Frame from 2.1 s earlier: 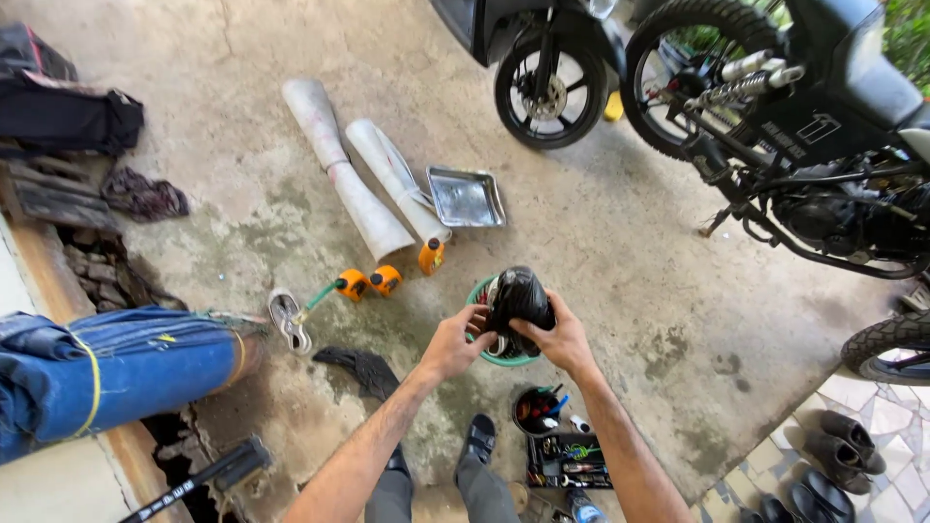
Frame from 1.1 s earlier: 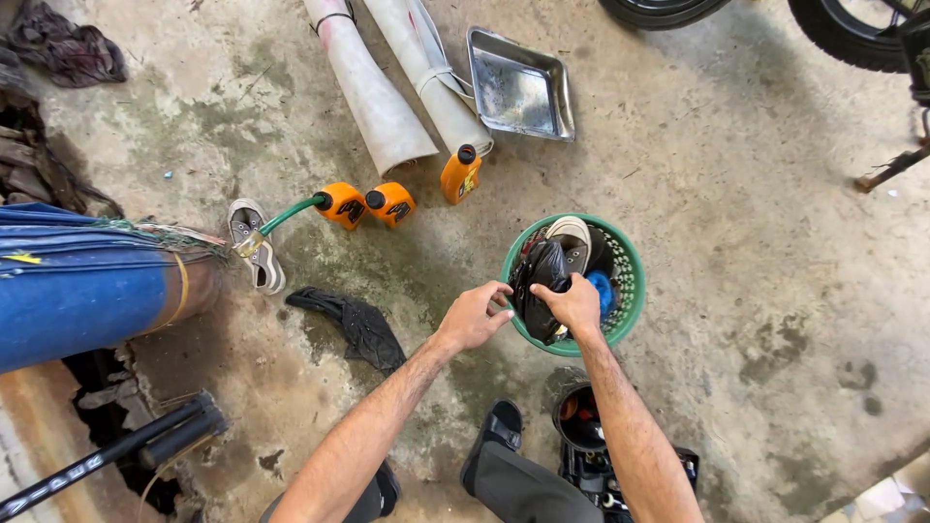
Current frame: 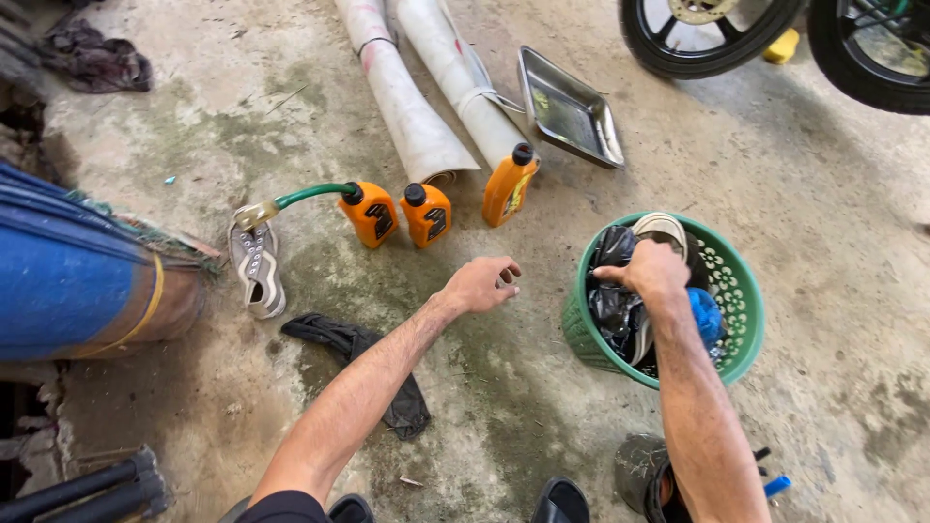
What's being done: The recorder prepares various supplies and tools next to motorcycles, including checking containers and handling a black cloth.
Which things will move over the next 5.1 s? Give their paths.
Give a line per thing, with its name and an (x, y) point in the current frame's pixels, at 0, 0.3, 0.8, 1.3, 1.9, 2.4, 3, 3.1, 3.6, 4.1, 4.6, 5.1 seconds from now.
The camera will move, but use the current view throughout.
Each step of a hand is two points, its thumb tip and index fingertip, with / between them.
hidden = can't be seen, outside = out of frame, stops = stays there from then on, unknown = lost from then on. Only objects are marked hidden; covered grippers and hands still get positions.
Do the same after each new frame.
black cloth: (371, 366) (371, 366) (371, 366) (371, 366) (387, 328) (394, 325) (359, 302) (355, 291) (348, 240) (417, 224) (430, 235) (446, 250)
left hand: (516, 292)/(515, 273) (466, 273)/(464, 255) (327, 275)/(333, 266) (284, 307)/(288, 290) (262, 307)/(268, 293) (266, 311)/(269, 296) (328, 254)/(320, 242) (326, 238)/(315, 229) (334, 217)/(307, 195) (374, 187)/(366, 177) (393, 190)/(379, 182) (451, 200)/(430, 180)
right hand: (594, 278)/(642, 260) (567, 207)/(601, 176) (426, 235)/(433, 200) (382, 285)/(376, 268) (365, 300)/(368, 289) (368, 288)/(369, 291) (354, 221)/(362, 219) (361, 232)/(365, 215) (427, 179)/(422, 167) (469, 151)/(467, 142) (483, 170)/(493, 161) (460, 150)/(463, 150)

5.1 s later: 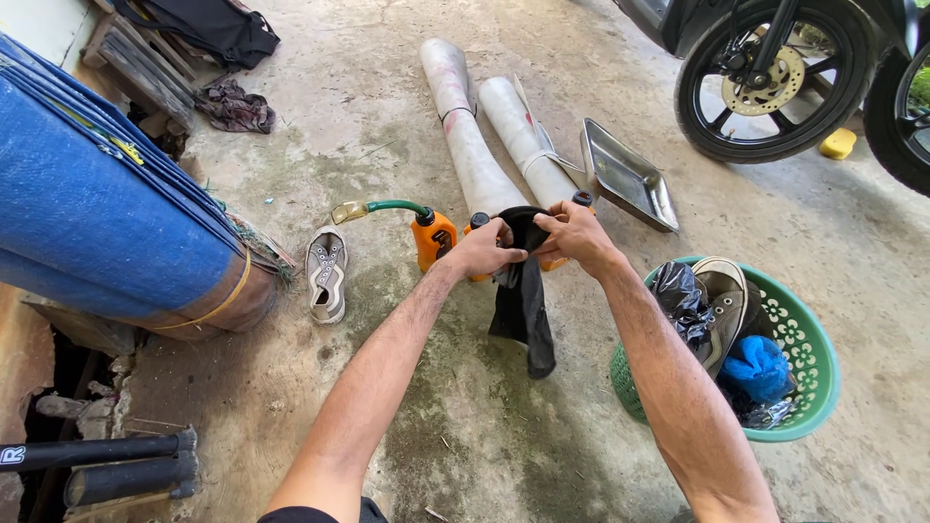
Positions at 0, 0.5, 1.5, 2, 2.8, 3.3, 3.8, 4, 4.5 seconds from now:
black cloth: (522, 291) (510, 291) (510, 288) (530, 290) (515, 306) (499, 307) (495, 294) (513, 300) (517, 283)
left hand: (525, 257)/(508, 240) (513, 248)/(505, 235) (502, 228)/(500, 223) (492, 237)/(486, 236) (517, 262)/(516, 248) (511, 252)/(512, 250) (515, 266)/(516, 255) (512, 264)/(521, 255) (485, 214)/(484, 217)
right hand: (540, 215)/(540, 217) (532, 219)/(533, 222) (532, 277)/(531, 270) (555, 246)/(550, 248) (548, 303)/(540, 286) (530, 308)/(517, 290) (523, 294)/(539, 227) (533, 294)/(525, 262) (569, 269)/(570, 252)

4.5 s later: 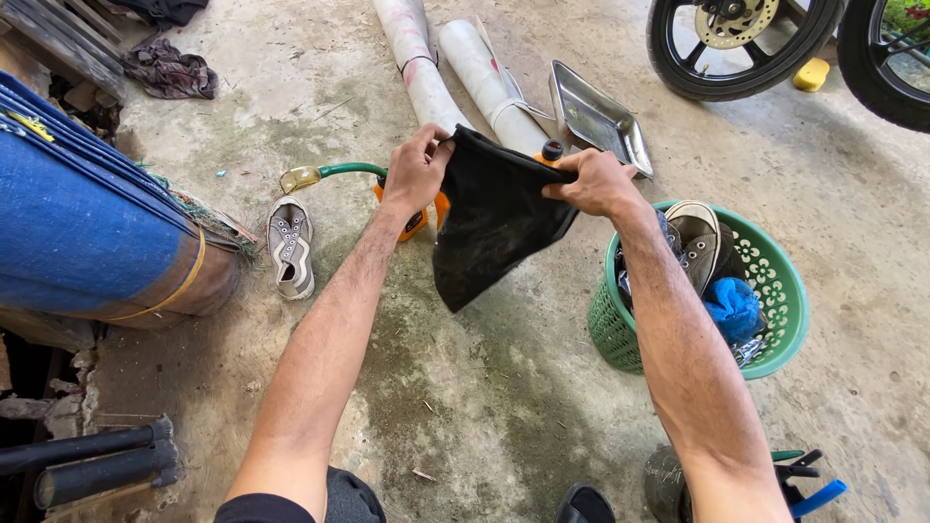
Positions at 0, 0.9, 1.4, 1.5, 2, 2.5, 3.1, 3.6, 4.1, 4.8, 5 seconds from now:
black cloth: (491, 215) (520, 204) (511, 217) (508, 216) (487, 193) (511, 233) (527, 220) (526, 208) (521, 181) (541, 188) (530, 189)
left hand: (450, 142)/(450, 146) (470, 162)/(477, 162) (525, 190)/(504, 176) (512, 182)/(500, 171) (480, 143)/(480, 129) (477, 171)/(454, 166) (525, 230)/(527, 171) (538, 187)/(533, 173) (521, 144)/(522, 142) (522, 212)/(520, 149) (500, 176)/(500, 162)
right hand: (544, 196)/(544, 178) (577, 126)/(563, 140) (528, 135)/(514, 144) (525, 139)/(511, 145) (526, 208)/(531, 160) (526, 200)/(522, 195) (545, 164)/(538, 165) (569, 156)/(570, 147) (525, 202)/(527, 179) (540, 196)/(535, 189) (546, 182)/(543, 175)

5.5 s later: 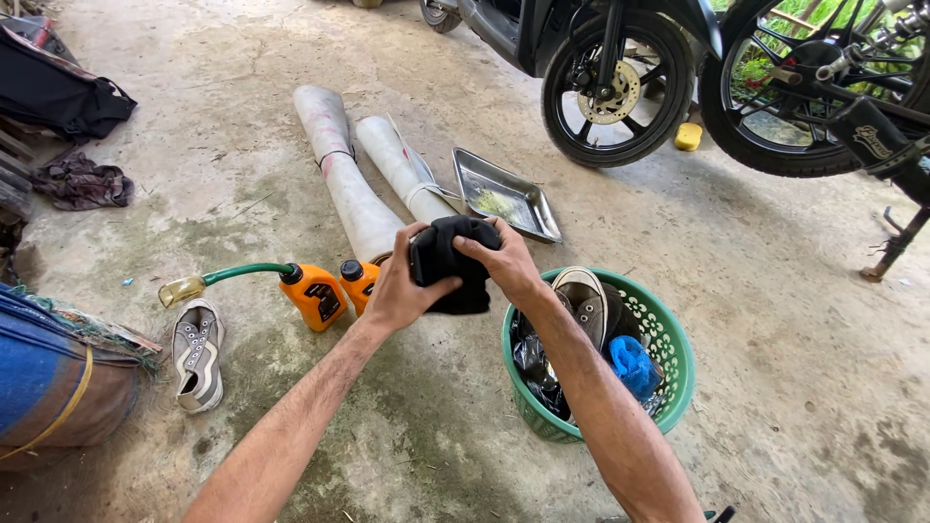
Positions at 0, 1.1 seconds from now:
black cloth: (453, 261) (507, 64)
left hand: (459, 281)/(426, 227) (498, 66)/(485, 24)
right hand: (459, 241)/(469, 228) (519, 85)/(534, 39)

